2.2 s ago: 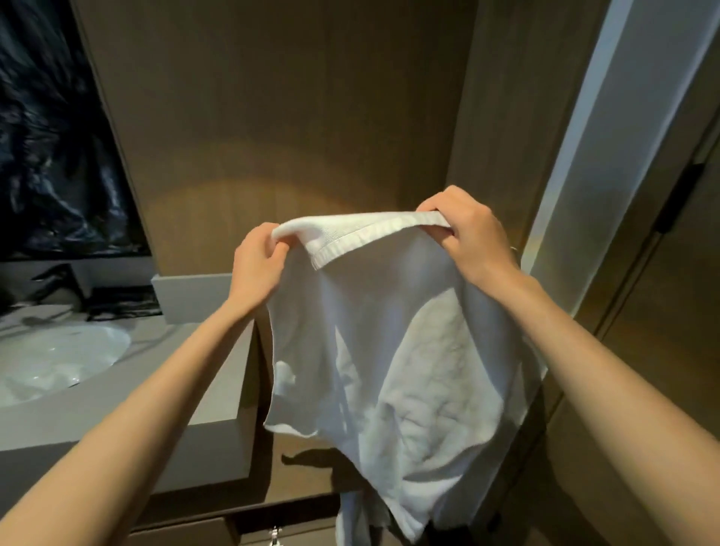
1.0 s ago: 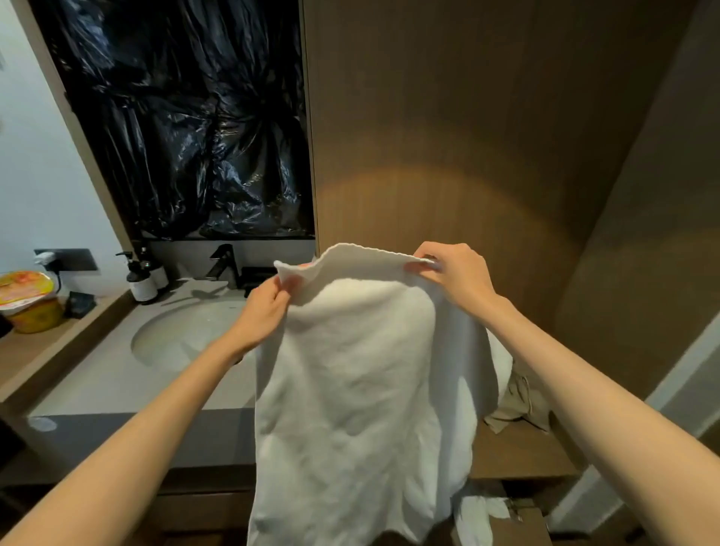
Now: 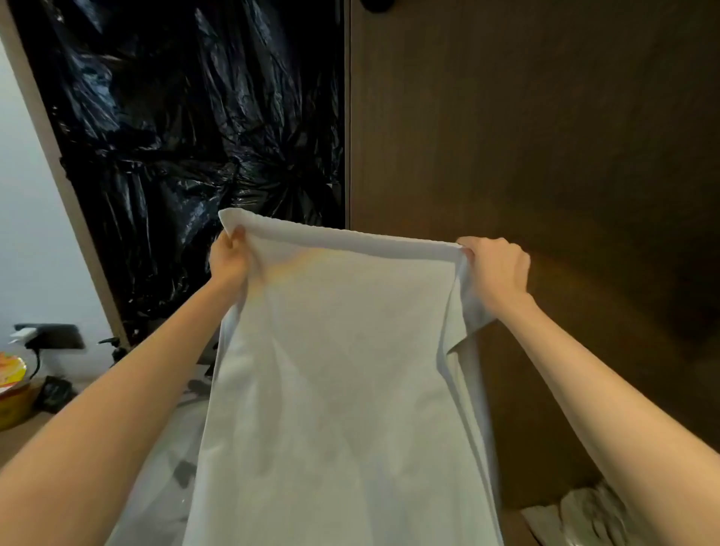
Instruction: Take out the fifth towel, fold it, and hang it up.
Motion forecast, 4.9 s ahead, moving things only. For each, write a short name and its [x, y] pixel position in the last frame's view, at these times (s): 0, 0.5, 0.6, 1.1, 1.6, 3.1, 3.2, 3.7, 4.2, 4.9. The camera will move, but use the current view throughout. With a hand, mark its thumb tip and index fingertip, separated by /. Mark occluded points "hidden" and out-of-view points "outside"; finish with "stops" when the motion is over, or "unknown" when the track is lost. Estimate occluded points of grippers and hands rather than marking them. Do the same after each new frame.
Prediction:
white towel: [343, 400] [359, 376] [358, 392] [338, 520] [338, 542] [381, 490] [380, 494] [378, 500] [371, 510] [369, 481]
left hand: [236, 224]/[247, 234] [265, 214]/[272, 219] [265, 233]/[273, 238] [252, 360]/[264, 371] outside outside/[256, 533] outside outside outside/[247, 528] [315, 518]/[317, 510]
right hand: [460, 253]/[462, 239] [459, 234]/[454, 228] [458, 256]/[452, 251] [448, 374]/[448, 377] outside/[394, 542] outside/[309, 529] outside [329, 516]/[329, 490] [302, 521]/[309, 501] [316, 511]/[322, 504]

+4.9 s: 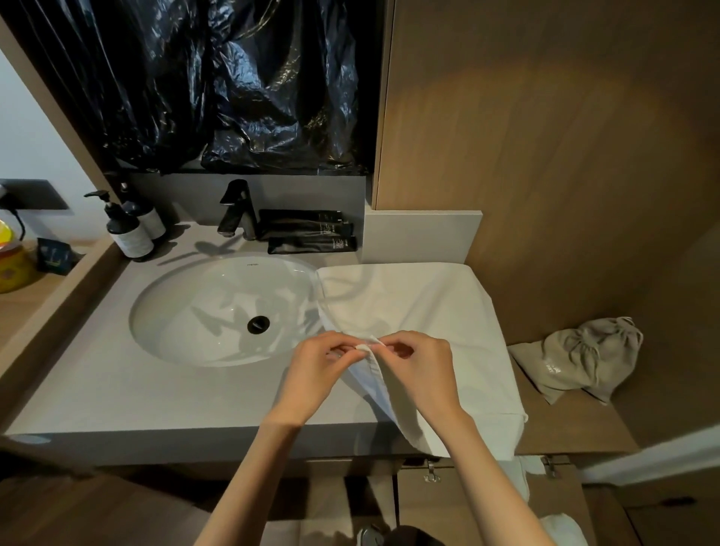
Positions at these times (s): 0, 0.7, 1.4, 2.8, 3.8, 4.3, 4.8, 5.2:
white towel: [422, 321] [423, 302] [532, 250] [383, 367] [405, 337] [404, 332] [407, 337] [408, 344]
left hand: [368, 352]/[371, 345] [386, 327]/[382, 329] [381, 214]/[381, 210] [202, 111]/[199, 101] [322, 251]/[332, 253] [328, 261]/[328, 255] [384, 289]/[384, 270] [359, 292]/[351, 273]
right hand: [370, 346]/[374, 342] [394, 330]/[391, 323] [695, 68]/[674, 66] [683, 139]/[637, 147] [494, 259]/[493, 260] [480, 272]/[481, 260] [404, 288]/[404, 274] [450, 290]/[449, 275]

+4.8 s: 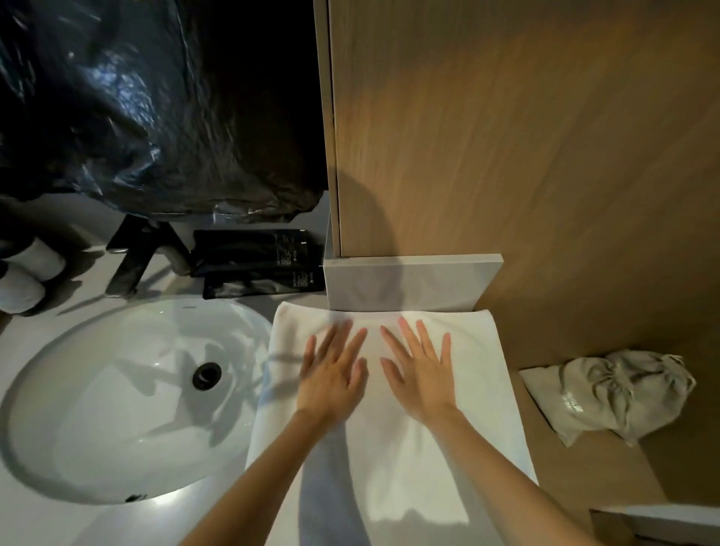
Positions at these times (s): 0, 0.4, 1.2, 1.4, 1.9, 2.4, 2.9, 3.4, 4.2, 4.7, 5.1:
white towel: [388, 433] [389, 446] [385, 463] [387, 469] [379, 481] [381, 484] [386, 500] [390, 488] [392, 498] outside outside
left hand: [358, 359]/[359, 328] [321, 368]/[313, 332] [316, 440]/[315, 400] [311, 441]/[313, 399] [347, 542]/[346, 487] [351, 529]/[345, 485] outside/[338, 495] outside/[318, 532] outside outside outside
right hand: [385, 357]/[388, 328] [450, 360]/[450, 331] [443, 437]/[441, 397] [468, 433]/[464, 398] outside/[491, 507] outside outside outside/[447, 524] outside outside outside

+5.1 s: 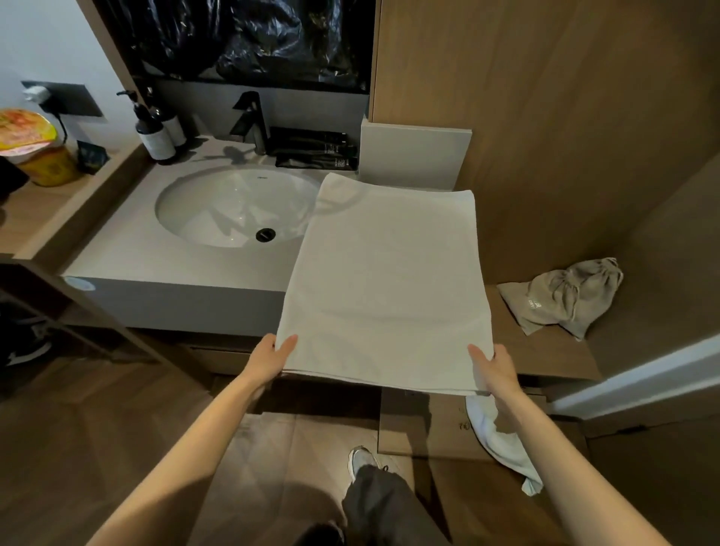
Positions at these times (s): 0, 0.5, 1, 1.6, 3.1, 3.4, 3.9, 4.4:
white towel: [391, 287] [384, 320] [382, 301] [392, 271] [387, 238] [387, 238] [386, 241] [385, 244]
left hand: [296, 335]/[288, 343] [262, 370]/[280, 369] [262, 331]/[264, 338] [299, 248]/[299, 262] [307, 241]/[298, 254] [305, 240]/[303, 250] [307, 244]/[296, 234] [377, 262]/[374, 240]
right hand: [472, 345]/[478, 347] [496, 388]/[487, 380] [493, 368]/[489, 369] [491, 309]/[488, 316] [464, 254]/[479, 273] [473, 262]/[478, 270] [471, 264]/[478, 271] [472, 253]/[474, 265]

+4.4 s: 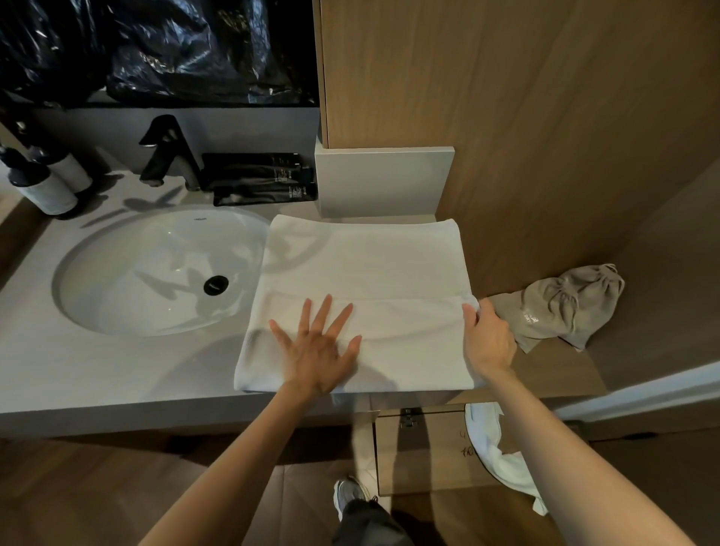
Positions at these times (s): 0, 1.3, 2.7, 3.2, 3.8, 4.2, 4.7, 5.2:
white towel: [362, 306] [367, 303] [363, 311] [361, 344] [357, 359] [362, 317] stops
left hand: [356, 338]/[348, 304] [315, 295]/[309, 296] [303, 406]/[314, 348] [252, 425]/[290, 389] [225, 365]/[222, 354] [250, 282]/[247, 278] [256, 281]/[250, 277] [254, 291]/[244, 292]
right hand: [471, 307]/[475, 319] [412, 300]/[413, 293] [412, 406]/[400, 349] [465, 409]/[427, 387] [488, 358]/[524, 344] [478, 286]/[505, 281] [458, 272]/[478, 272] [464, 292]/[472, 286]

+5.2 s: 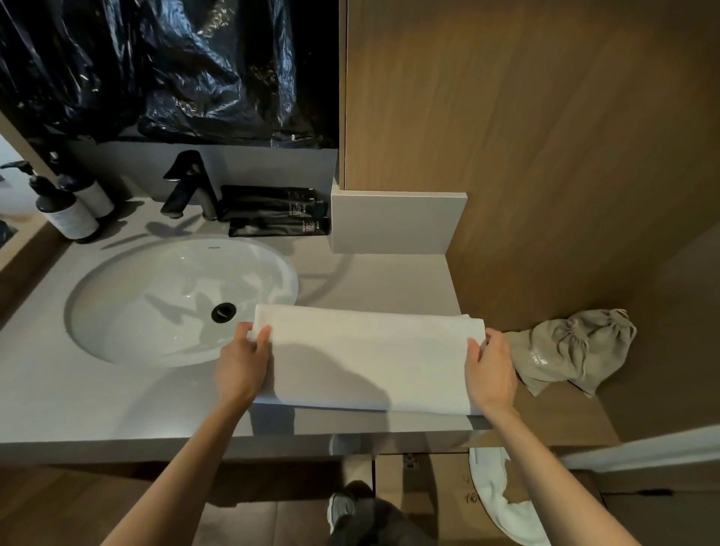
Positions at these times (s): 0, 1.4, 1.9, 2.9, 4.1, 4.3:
left hand: [263, 327]/[252, 327] [323, 341]/[305, 312] [318, 344]/[294, 312] [312, 341]/[277, 314] [280, 356]/[271, 326] [282, 363]/[278, 335]
right hand: [474, 338]/[482, 332] [408, 341]/[414, 310] [463, 337]/[477, 338] [337, 354]/[337, 327] [308, 329]/[325, 314] [310, 336]/[333, 324]

